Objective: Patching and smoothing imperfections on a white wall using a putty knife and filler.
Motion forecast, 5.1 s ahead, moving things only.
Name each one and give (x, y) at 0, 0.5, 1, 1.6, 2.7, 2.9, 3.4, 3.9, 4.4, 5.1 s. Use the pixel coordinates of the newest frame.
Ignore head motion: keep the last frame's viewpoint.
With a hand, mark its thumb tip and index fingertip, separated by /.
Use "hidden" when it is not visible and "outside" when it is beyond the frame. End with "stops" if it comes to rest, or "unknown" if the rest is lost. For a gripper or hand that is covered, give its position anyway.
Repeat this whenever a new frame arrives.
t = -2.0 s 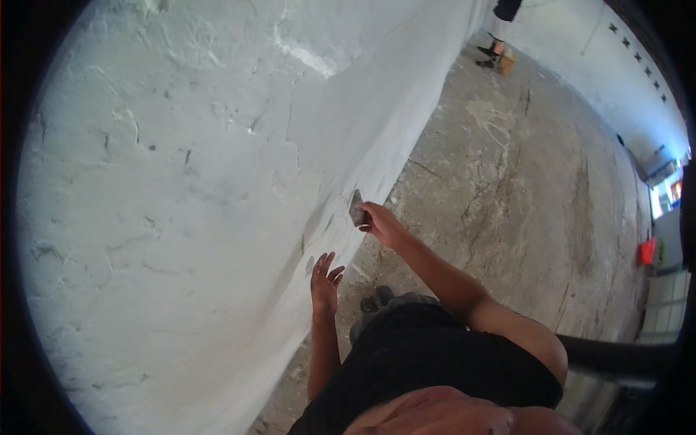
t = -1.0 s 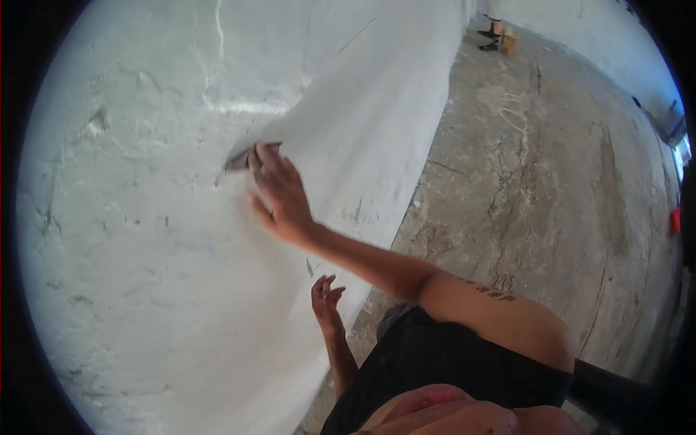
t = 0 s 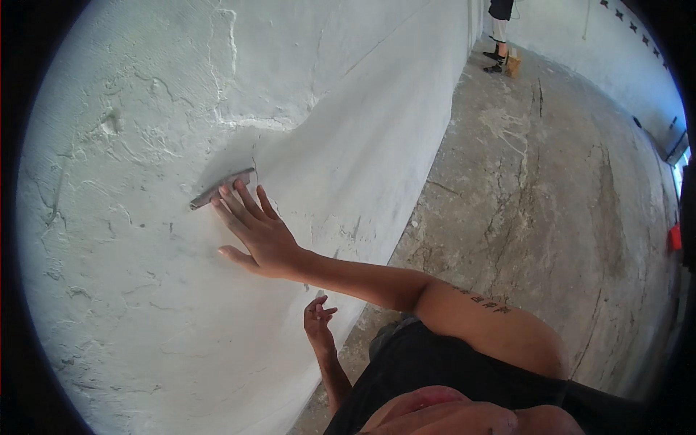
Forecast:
folded gray sandpaper: (221, 187) (212, 179) (205, 190) (211, 204) (215, 194) (213, 195) (212, 197) (210, 198) (217, 186) (230, 203)
right hand: (220, 248)/(217, 195) (214, 222)/(210, 184) (222, 202)/(225, 199) (227, 231)/(227, 214) (231, 211)/(230, 197) (231, 210)/(229, 198) (225, 209)/(224, 201) (224, 206)/(226, 198) (224, 203)/(230, 205) (228, 200)/(229, 208)

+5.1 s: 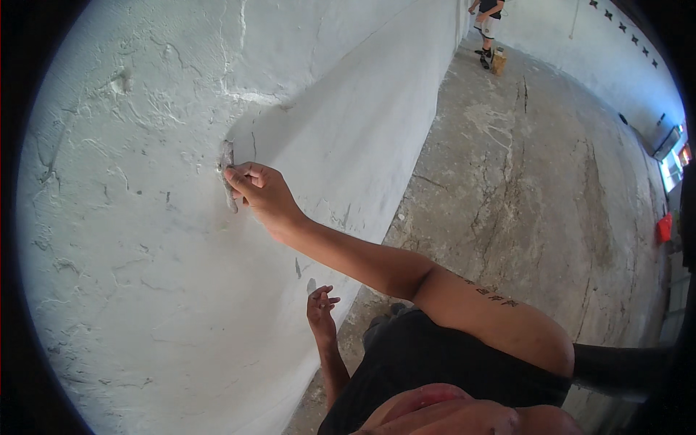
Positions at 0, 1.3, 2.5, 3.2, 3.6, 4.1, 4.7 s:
folded gray sandpaper: (228, 176) (204, 172) (213, 158) (252, 134) (246, 132) (250, 157) (251, 171)
left hand: (324, 294)/(325, 288) (322, 303)/(323, 297) (317, 316)/(318, 309) (318, 310)/(320, 305) (318, 300)/(319, 295) (322, 297)/(323, 292) (323, 296)/(324, 291)
right hand: (227, 172)/(226, 183) (223, 176)/(224, 171) (235, 149)/(227, 148) (260, 168)/(253, 142) (243, 189)/(245, 141) (247, 206)/(248, 161) (250, 220)/(249, 176)

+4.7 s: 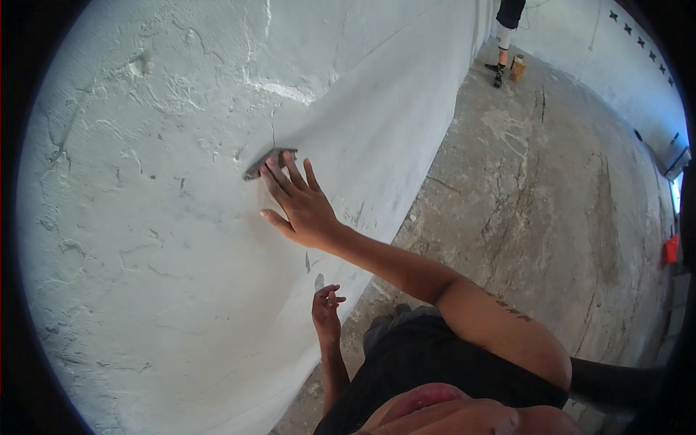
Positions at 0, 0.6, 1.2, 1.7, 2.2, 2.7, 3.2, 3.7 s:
folded gray sandpaper: (269, 162) (277, 171) (284, 186) (278, 188) (273, 176) (269, 170) (273, 181) (276, 190)
right hand: (265, 211)/(266, 167) (270, 219)/(275, 176) (279, 232)/(287, 192) (273, 236)/(278, 195) (267, 226)/(272, 182) (263, 226)/(269, 178) unknown

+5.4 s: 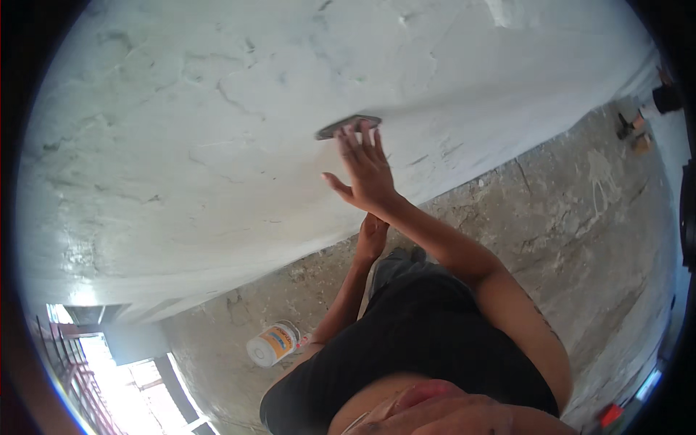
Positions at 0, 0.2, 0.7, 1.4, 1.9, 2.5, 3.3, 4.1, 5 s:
folded gray sandpaper: (348, 126) (341, 121) (419, 116) (434, 116) (429, 118) (429, 115) (447, 189) (442, 197) (392, 131)
left hand: (387, 213)/(389, 204) (389, 215)/(391, 209) (391, 215)/(392, 211) (387, 215)/(389, 212) (389, 221)/(390, 219) (395, 217)/(397, 212) (417, 197)/(423, 187) (432, 202)/(434, 198) (372, 144)/(379, 141)
right hand: (333, 170)/(344, 129) (328, 170)/(335, 129) (392, 139)/(420, 116) (406, 129)/(430, 116) (407, 129)/(431, 117) (410, 131)/(428, 119) (454, 193)/(453, 189) (474, 218)/(469, 217) (484, 216)/(478, 218)

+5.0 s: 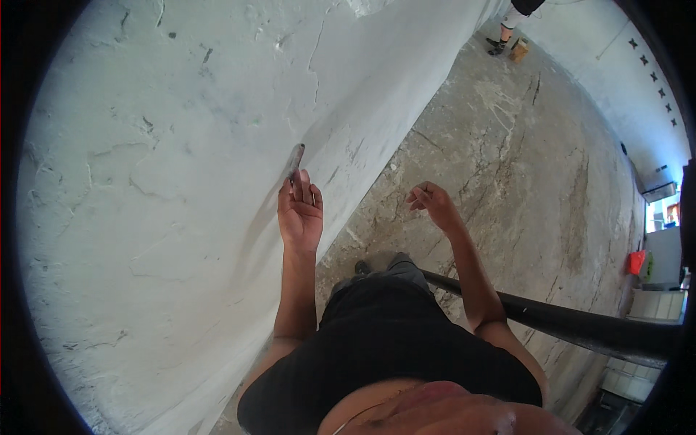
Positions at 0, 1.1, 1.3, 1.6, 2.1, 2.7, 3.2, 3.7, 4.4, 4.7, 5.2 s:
folded gray sandpaper: (297, 161) (294, 162) (299, 155) (320, 144) (325, 147) (320, 153) (323, 144) (330, 124) (308, 150) (313, 153) (320, 163)
left hand: (286, 182)/(291, 176) (269, 195)/(287, 166) (273, 189)/(295, 156) (304, 167)/(317, 145) (311, 167)/(322, 149) (306, 169)/(313, 151) (311, 163)/(312, 151) (323, 140)/(322, 132) (282, 171)/(293, 153) (293, 166)/(303, 153) (321, 172)/(320, 161)

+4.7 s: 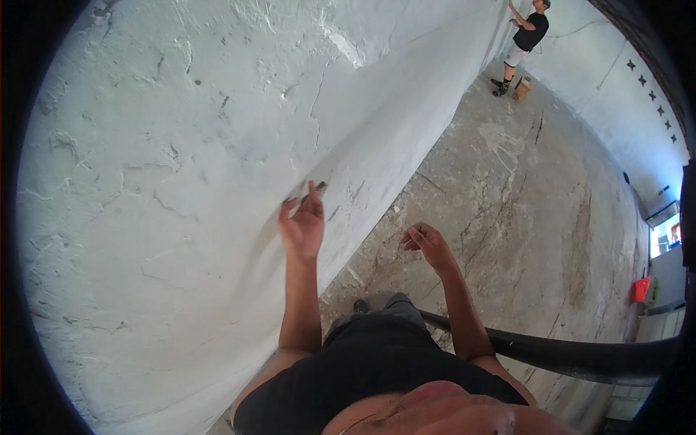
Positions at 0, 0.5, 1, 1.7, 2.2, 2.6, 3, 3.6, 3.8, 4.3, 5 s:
folded gray sandpaper: (315, 191) (322, 202) (333, 199) (348, 178) (346, 176) (350, 170) (357, 173) (323, 212) (308, 220) (302, 224) (336, 245)
left hand: (296, 202)/(307, 191) (322, 210)/(322, 200) (332, 204)/(331, 194) (353, 183)/(350, 175) (351, 180)/(350, 171) (345, 175)/(343, 165) (355, 179)/(353, 168) (330, 220)/(328, 208) (308, 235)/(305, 219) (293, 241)/(299, 230) (326, 246)/(333, 247)
right hand: (411, 229)/(406, 236) (410, 229)/(405, 235) (408, 231)/(405, 236) (411, 232)/(408, 237) (408, 235)/(405, 238) (403, 236)/(400, 241) (407, 234)/(401, 239) (412, 235)/(404, 242) (412, 236)/(404, 243) (391, 246)/(387, 254) (376, 251)/(372, 259)

